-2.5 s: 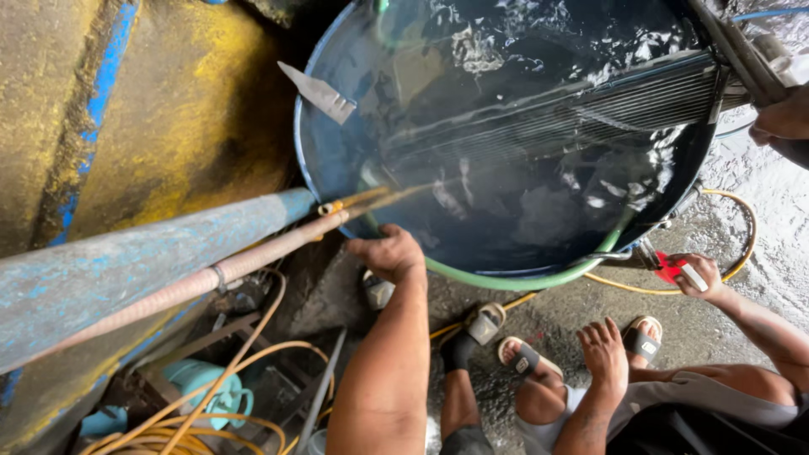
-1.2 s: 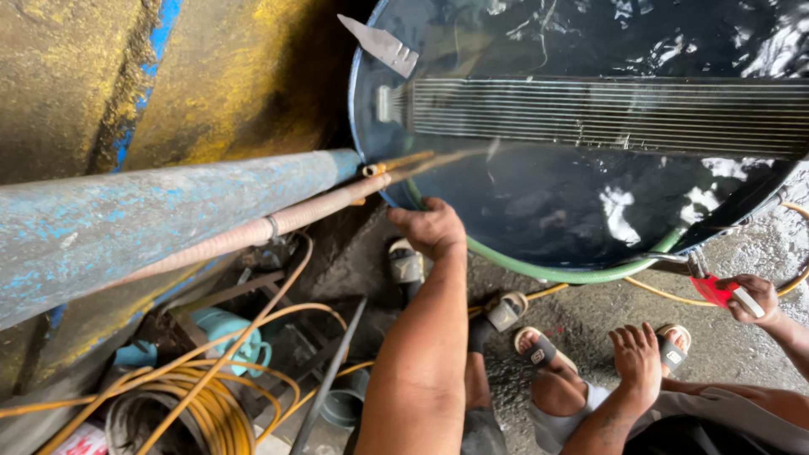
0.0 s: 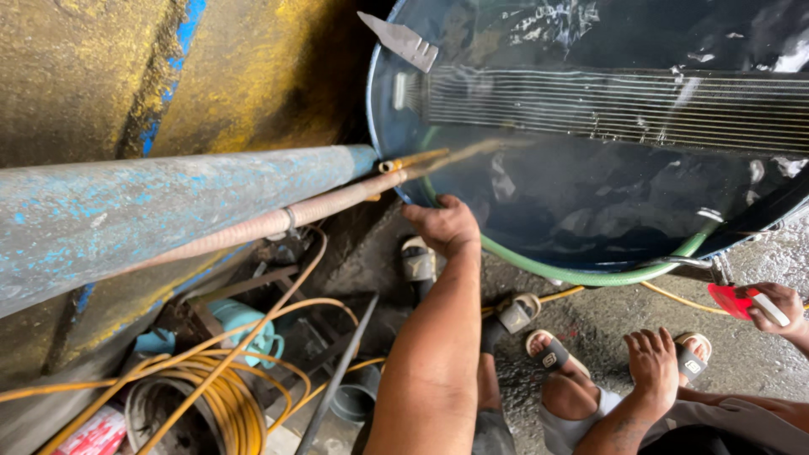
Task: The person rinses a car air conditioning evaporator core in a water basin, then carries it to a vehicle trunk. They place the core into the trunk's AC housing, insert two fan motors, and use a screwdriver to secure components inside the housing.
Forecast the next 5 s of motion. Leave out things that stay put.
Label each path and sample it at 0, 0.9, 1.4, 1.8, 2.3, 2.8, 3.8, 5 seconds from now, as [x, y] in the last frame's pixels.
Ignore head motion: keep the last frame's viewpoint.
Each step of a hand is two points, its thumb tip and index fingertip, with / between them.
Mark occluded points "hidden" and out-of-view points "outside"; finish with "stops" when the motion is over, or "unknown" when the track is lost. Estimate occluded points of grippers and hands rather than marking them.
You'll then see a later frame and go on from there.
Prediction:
finned metal evaporator core with black pipes: [613, 107] [624, 106] [617, 104] [616, 105] [616, 104] [620, 104] [621, 105] [594, 104]
right hand: [724, 296]/[720, 275] [733, 290]/[725, 274] [729, 301]/[725, 280] [731, 302]/[723, 281] [732, 299]/[733, 271] [727, 297]/[721, 274] [732, 276]/[734, 263] outside

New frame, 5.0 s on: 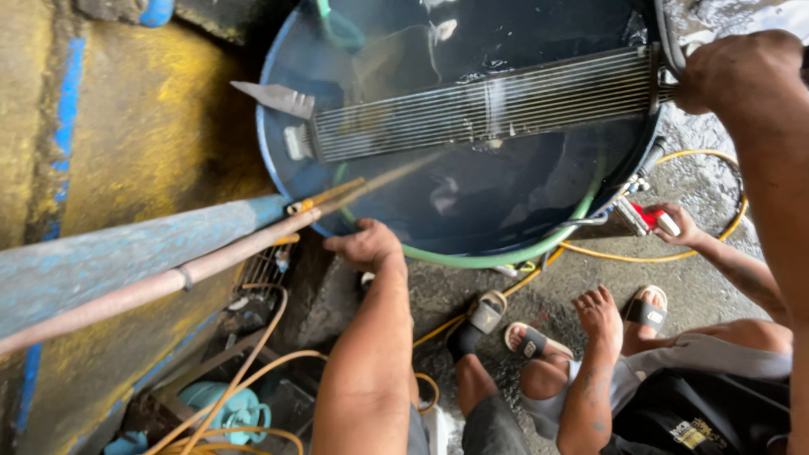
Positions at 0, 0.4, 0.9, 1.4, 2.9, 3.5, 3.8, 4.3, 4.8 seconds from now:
finned metal evaporator core with black pipes: [480, 110] [484, 110] [555, 102] [551, 140] [366, 233] [371, 228] [367, 232] [367, 234] [363, 238]
black rubber strips: [670, 44] [673, 33] [745, 27] outside [536, 121] [528, 126] [519, 121] [516, 101] [799, 72]
left hand: [356, 221]/[330, 234] [359, 219]/[333, 230] [362, 215]/[336, 231] [331, 226]/[331, 214] [216, 338]/[207, 333] [204, 333]/[200, 326] [206, 336]/[202, 328] [214, 341]/[207, 334] [216, 343]/[208, 337]
right hand: [682, 108]/[699, 89] [613, 226]/[610, 189] [605, 262]/[601, 204] [616, 268]/[613, 217] [546, 197]/[554, 169] [528, 206]/[529, 204] [531, 193]/[538, 158] [560, 135]/[560, 125] [791, 110]/outside

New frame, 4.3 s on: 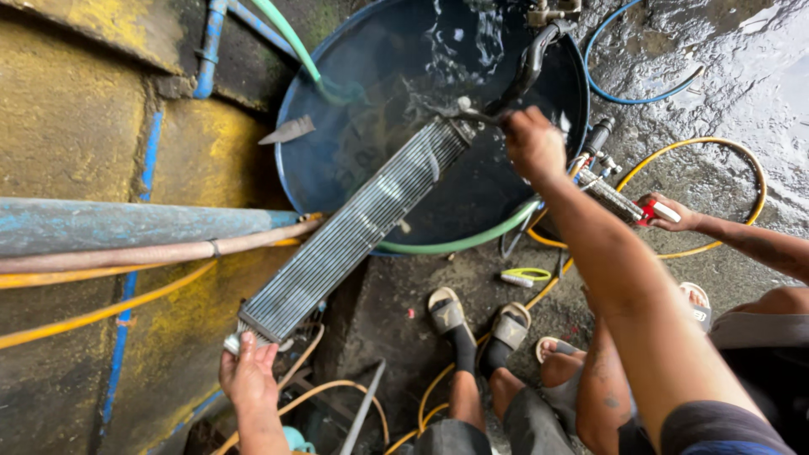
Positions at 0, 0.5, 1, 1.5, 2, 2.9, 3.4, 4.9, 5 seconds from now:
black rubber strips: [474, 114] [724, 47] hidden hidden hidden hidden hidden hidden hidden
left hand: [248, 334]/[243, 331] [249, 337]/[244, 334] [244, 330]/[240, 330] [241, 328]/[239, 328] [239, 328]/[238, 328] [216, 342]/[230, 338] [246, 380]/[247, 374] outside outside
right hand: [511, 132]/[508, 123] [723, 77]/[766, 42] [467, 196]/[483, 198] [474, 186]/[486, 196] [476, 175]/[487, 188] [476, 175]/[485, 179] [450, 262]/[450, 242] outside outside

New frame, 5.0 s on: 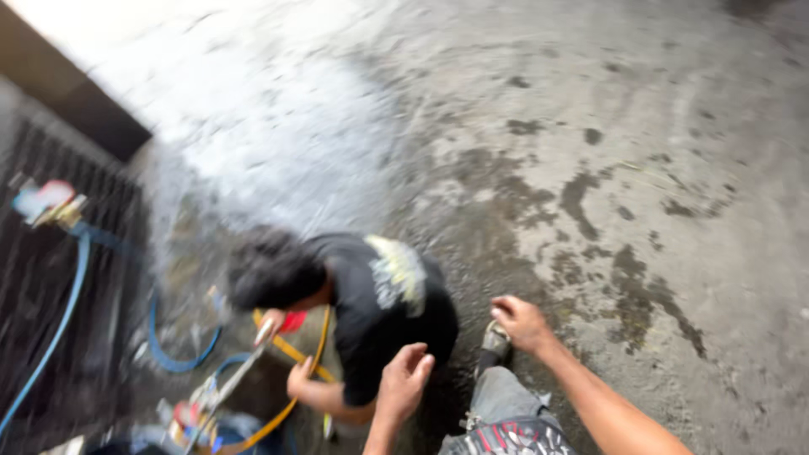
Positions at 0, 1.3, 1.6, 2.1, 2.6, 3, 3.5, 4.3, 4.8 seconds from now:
left hand: [428, 359]/[423, 348] [398, 77]/[391, 80] [343, 86]/[336, 91] [249, 74]/[242, 82] [197, 24]/[191, 32] [155, 52]/[150, 60] [130, 62]/[124, 74] [95, 124]/[96, 137] [136, 147]/[145, 157]
right hand: [496, 312]/[496, 303] [525, 56]/[523, 57] [472, 42]/[470, 42] outside outside outside outside [90, 65]/[95, 74] [109, 183]/[126, 191]

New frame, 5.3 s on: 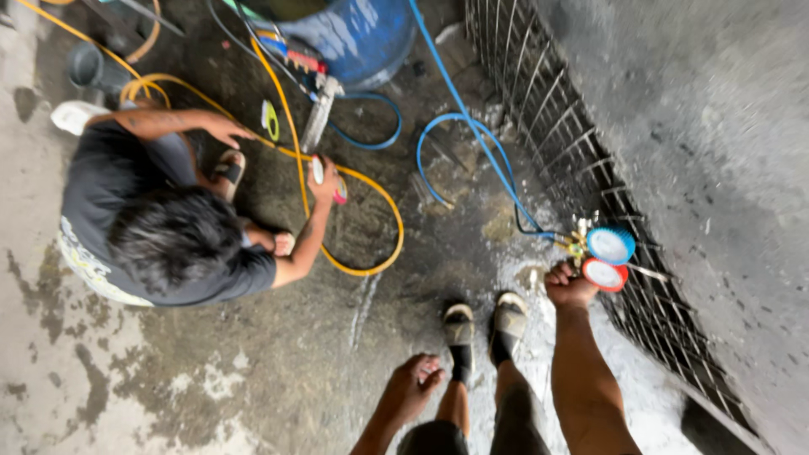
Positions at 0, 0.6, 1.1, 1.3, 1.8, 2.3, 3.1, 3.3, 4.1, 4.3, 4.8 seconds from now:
left hand: [443, 372]/[436, 362] [463, 356]/[457, 343] [479, 360]/[471, 345] [455, 370]/[447, 353] [426, 329]/[423, 309] [220, 86]/[232, 72] [228, 62]/[239, 66] outside/[261, 7] outside outside outside
right hand: [595, 251]/[578, 257] [589, 265]/[577, 263] [593, 291]/[567, 284] [580, 331]/[563, 329] [440, 124]/[455, 122] [359, 172]/[380, 166] outside outside [407, 26]/[421, 30] [407, 22]/[419, 28] [420, 23]/[429, 34]

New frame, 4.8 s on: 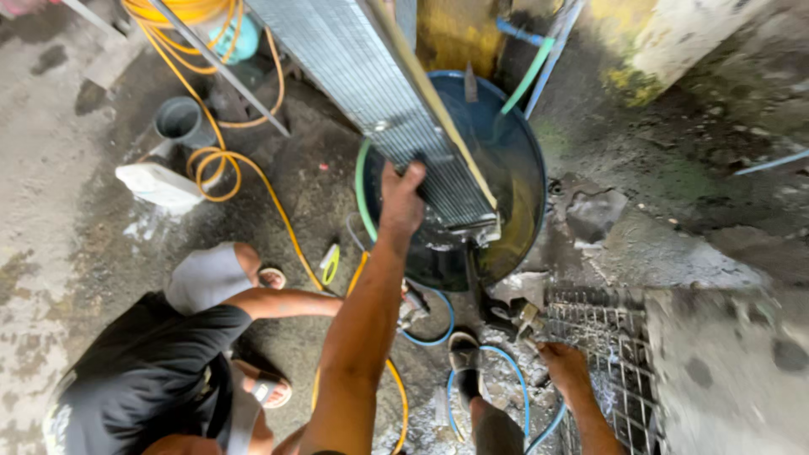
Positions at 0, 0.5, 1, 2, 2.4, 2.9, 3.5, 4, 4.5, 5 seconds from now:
finned metal evaporator core with black pipes: [379, 88] [621, 314] outside outside outside outside outside outside outside outside
left hand: [418, 165]/[412, 143] outside/[621, 419] outside outside unknown
right hand: [537, 342]/[537, 345] outside outside outside outside outside outside outside outside outside

